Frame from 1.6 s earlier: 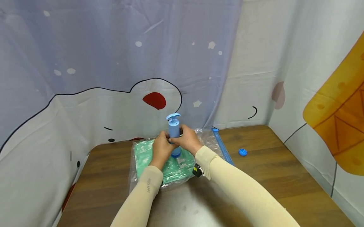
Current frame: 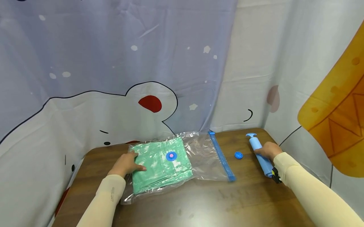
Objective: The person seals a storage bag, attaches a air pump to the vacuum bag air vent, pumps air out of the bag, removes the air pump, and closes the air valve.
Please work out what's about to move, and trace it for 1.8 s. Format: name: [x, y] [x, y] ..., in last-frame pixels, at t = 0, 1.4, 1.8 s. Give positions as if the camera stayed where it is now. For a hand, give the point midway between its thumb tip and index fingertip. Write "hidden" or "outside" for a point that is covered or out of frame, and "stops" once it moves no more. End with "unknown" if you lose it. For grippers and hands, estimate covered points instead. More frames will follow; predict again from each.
right hand: [255, 152] [232, 154] unknown

